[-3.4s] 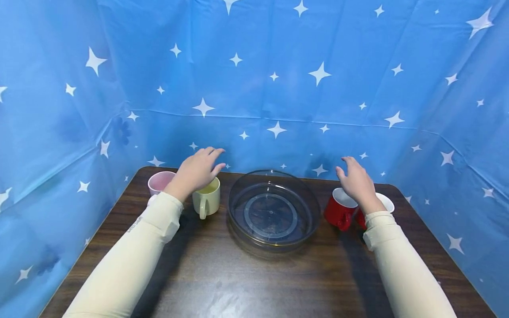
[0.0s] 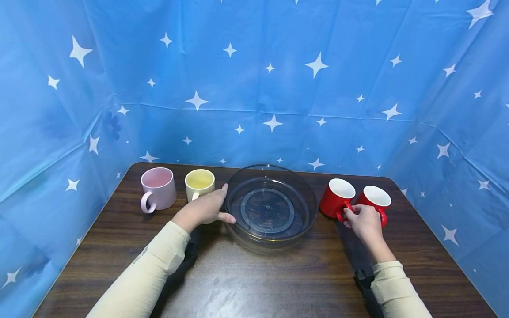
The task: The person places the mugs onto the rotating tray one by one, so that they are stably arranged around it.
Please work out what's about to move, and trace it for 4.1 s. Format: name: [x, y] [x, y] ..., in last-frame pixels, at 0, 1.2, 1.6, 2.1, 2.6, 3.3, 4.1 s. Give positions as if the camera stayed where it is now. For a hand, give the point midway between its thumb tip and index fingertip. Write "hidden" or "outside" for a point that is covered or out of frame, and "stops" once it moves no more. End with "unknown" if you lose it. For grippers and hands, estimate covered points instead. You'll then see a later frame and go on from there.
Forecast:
red mug with white interior: [337, 199] [340, 192] [340, 189] [340, 186] [338, 185] [333, 181] [320, 177]
right hand: [333, 208] [337, 203] [337, 199] [337, 196] [336, 194] [332, 190] [321, 186]

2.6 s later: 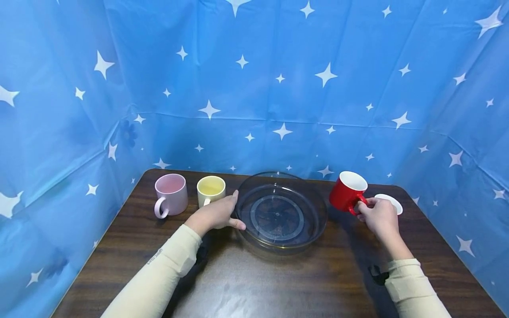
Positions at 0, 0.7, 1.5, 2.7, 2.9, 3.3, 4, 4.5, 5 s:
red mug with white interior: [348, 192] [343, 188] [330, 183] [300, 183] [296, 182] [290, 181] [280, 182] stops
right hand: [346, 201] [342, 197] [331, 193] [307, 189] [303, 189] [298, 186] [288, 184] stops

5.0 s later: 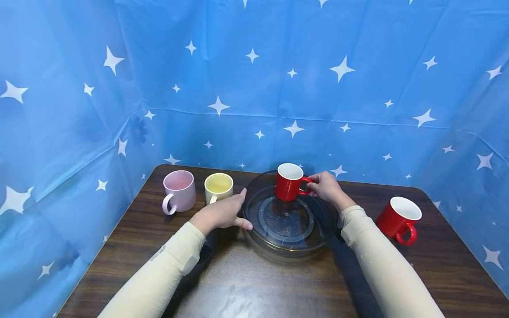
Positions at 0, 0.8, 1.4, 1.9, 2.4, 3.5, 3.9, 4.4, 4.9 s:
red mug with white interior: [398, 218] [398, 218] [398, 218] [398, 218] [399, 219] [378, 196] [364, 189] [348, 185] [336, 185]
right hand: [297, 183] [355, 197] [399, 243] [393, 232] [394, 228] [378, 210] [364, 202] [350, 197] [340, 195]

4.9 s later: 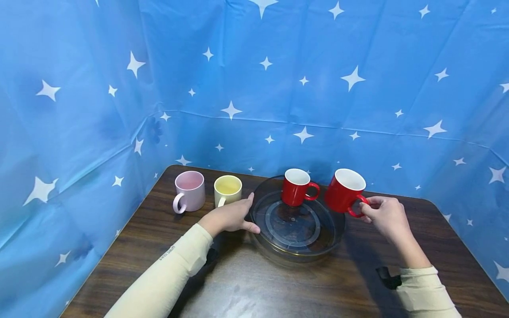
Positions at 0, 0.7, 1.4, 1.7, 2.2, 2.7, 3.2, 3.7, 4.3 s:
red mug with white interior: [344, 191] [338, 191] [326, 199] [322, 203] [319, 207] stops
right hand: [348, 202] [342, 201] [329, 208] [325, 211] [318, 217] [308, 218] [318, 211] [326, 213] [326, 214]

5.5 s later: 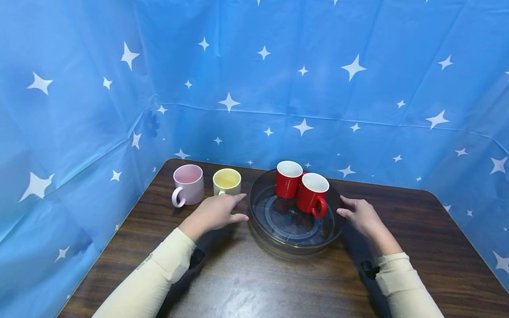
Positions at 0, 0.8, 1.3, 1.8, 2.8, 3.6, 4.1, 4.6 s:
red mug with white interior: [289, 179] [281, 180] [275, 183] [270, 188] [265, 192] [262, 194] stops
red mug with white interior: [313, 193] [307, 190] [302, 187] [297, 185] [291, 185] stops
left hand: [243, 203] [227, 199] [217, 195] [216, 201] [219, 197] [248, 208] [248, 213] [220, 202]
right hand: [327, 200] [325, 210] [327, 202] [330, 197] [324, 195] [311, 181] [243, 182] [239, 195]

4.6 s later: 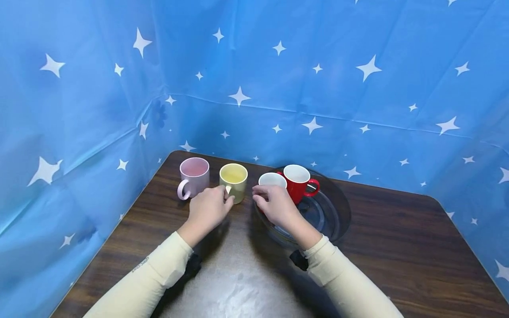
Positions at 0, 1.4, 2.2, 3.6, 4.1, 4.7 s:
pale yellow mug: [234, 183] [234, 183] [238, 166] [320, 197] [318, 205] [319, 202]
left hand: [226, 198] [228, 194] [232, 177] [308, 206] [310, 213] [312, 215]
right hand: [247, 191] [331, 202] unknown

